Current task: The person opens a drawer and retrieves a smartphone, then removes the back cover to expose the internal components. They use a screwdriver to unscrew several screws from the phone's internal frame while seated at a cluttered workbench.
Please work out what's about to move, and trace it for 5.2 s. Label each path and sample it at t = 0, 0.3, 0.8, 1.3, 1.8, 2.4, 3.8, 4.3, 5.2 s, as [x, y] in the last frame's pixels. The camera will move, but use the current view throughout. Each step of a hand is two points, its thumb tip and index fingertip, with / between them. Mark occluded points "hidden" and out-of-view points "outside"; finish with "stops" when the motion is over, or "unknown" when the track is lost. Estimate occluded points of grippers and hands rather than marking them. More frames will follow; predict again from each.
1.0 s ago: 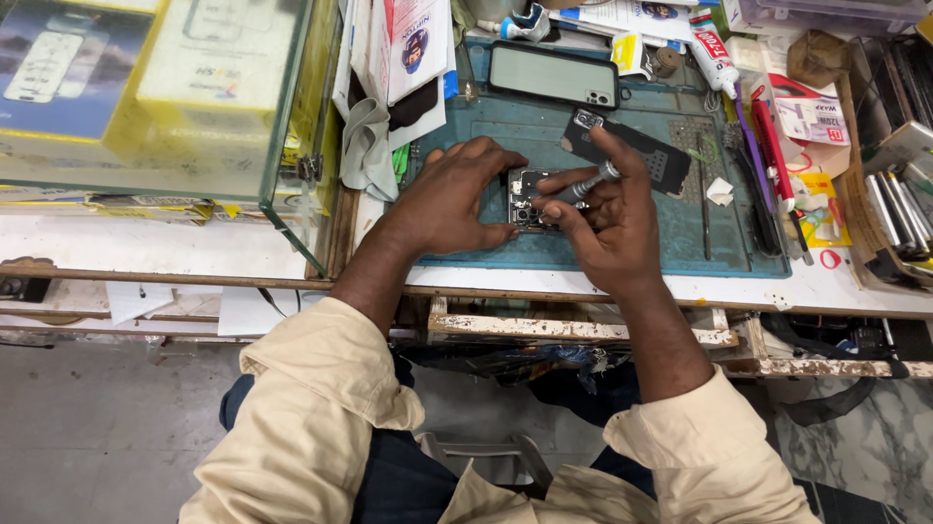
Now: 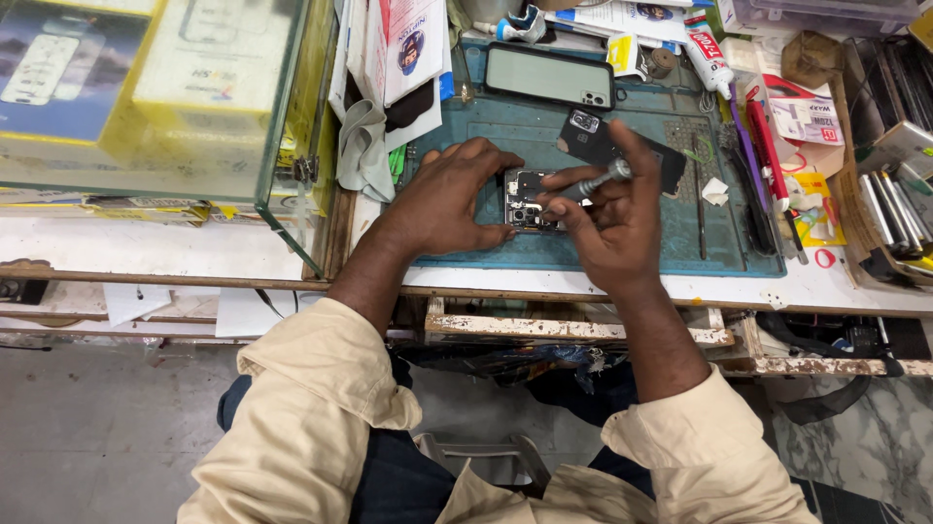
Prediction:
grey precision screwdriver: [589, 185] [668, 134] [693, 115] [666, 142] [554, 191] [548, 200] stops
right hand: [558, 199]/[615, 125] [637, 132]/[667, 114] [680, 106]/[700, 100] [633, 147]/[666, 126] [530, 207]/[558, 145] [518, 215]/[550, 162] [565, 209]/[555, 140] [563, 206]/[550, 141] [555, 201]/[558, 145]

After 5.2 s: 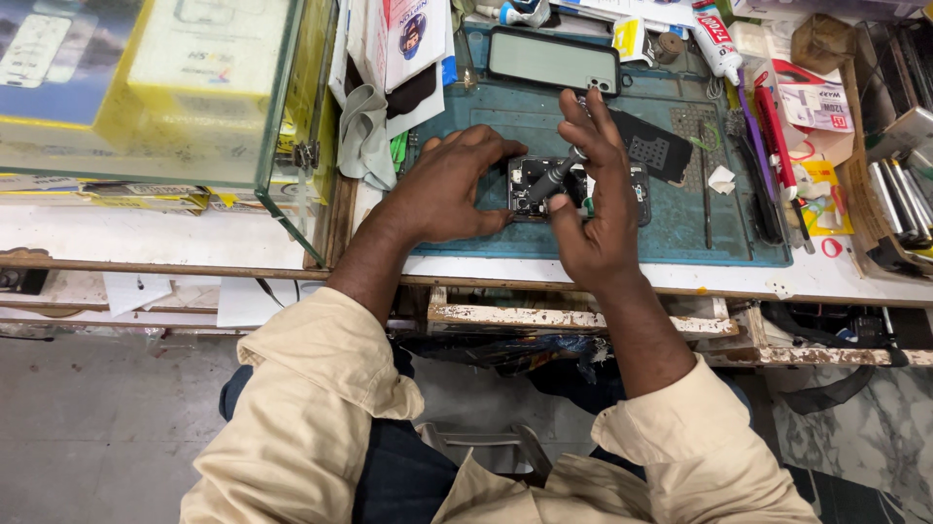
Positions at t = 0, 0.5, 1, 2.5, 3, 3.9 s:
grey precision screwdriver: [550, 180] [548, 183] [571, 168] [721, 103] [727, 98] [553, 163]
right hand: [559, 189]/[562, 130] [574, 189]/[560, 125] [556, 179]/[607, 114] [707, 100]/[724, 98] [711, 82]/[732, 81] [520, 180]/[550, 121]

